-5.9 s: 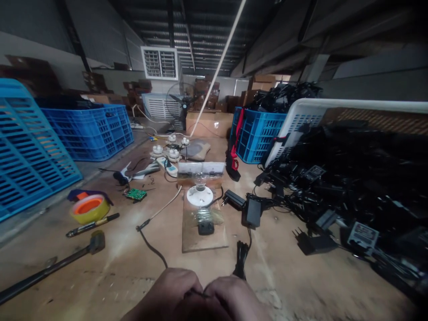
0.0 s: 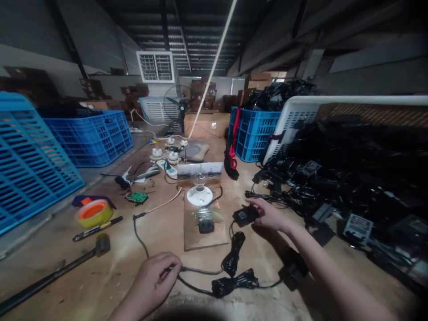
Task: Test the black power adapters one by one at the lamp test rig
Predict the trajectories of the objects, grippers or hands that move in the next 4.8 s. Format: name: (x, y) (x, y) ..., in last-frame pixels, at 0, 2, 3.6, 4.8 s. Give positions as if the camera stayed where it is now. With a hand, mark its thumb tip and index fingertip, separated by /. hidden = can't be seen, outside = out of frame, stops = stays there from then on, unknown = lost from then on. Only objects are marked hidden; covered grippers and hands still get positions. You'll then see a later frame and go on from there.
black power adapter: (245, 215) (209, 226) (276, 244) (276, 244)
black power adapter: hidden hidden (252, 200) (232, 209)
black power adapter: hidden hidden (271, 204) (270, 214)
black test lead cable: (142, 243) hidden (145, 239) (153, 246)
right hand: (251, 215)/(247, 201) (207, 233)/(213, 216) (265, 178)/(261, 168) (201, 286)/(197, 299)

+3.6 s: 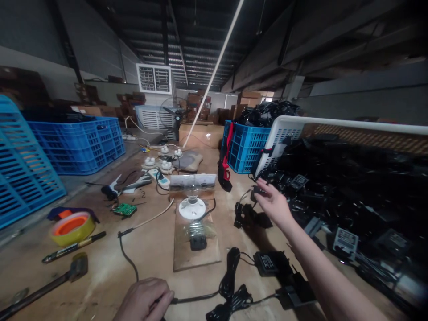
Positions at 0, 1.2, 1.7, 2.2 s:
black power adapter: (245, 215) (225, 225) (225, 225) (229, 230)
black power adapter: (263, 219) (263, 230) stops
black test lead cable: (130, 260) (139, 269) (134, 267) (132, 266)
left hand: (171, 291)/(160, 312) (181, 301)/(181, 306) (181, 309)/(182, 314) (172, 297)/(166, 320)
right hand: (257, 193)/(254, 182) (191, 319)/outside (225, 247)/(224, 263) (237, 236)/(228, 223)

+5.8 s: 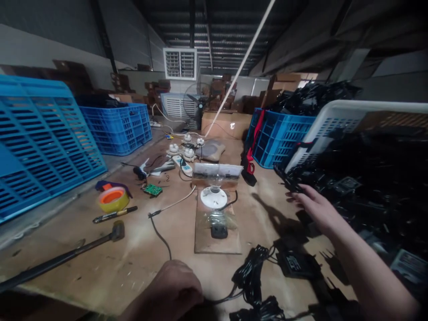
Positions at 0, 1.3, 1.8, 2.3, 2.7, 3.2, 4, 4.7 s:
black power adapter: hidden (254, 223) (252, 220) (255, 216) (236, 236) (231, 239) (228, 241) (227, 240)

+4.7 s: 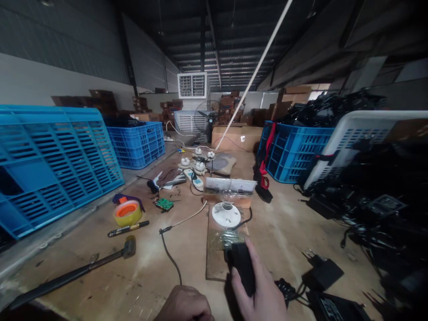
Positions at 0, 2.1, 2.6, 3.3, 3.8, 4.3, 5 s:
black power adapter: hidden hidden outside (313, 257) (313, 257) (314, 274) (315, 297)
black test lead cable: (172, 259) hidden hidden (174, 262) (179, 280) (166, 264) (150, 281)
right hand: (240, 269)/(245, 240) outside outside outside outside unknown

